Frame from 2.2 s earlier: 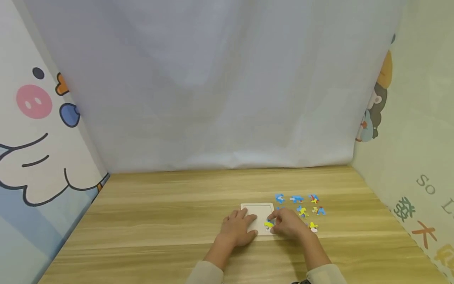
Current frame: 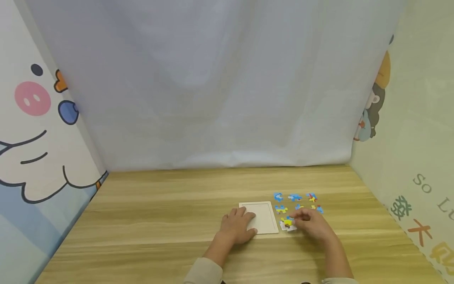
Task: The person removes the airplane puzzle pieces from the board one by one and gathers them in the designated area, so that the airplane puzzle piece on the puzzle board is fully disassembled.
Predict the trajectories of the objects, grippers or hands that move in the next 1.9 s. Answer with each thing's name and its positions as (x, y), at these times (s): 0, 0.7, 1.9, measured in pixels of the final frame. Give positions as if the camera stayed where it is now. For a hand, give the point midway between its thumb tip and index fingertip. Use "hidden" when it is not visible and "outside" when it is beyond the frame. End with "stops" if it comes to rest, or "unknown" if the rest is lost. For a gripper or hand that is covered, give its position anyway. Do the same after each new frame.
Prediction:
yellow, blue and white airplane puzzle piece: (289, 223) (310, 223) (325, 224)
right hand: (284, 216) (304, 214) (320, 216)

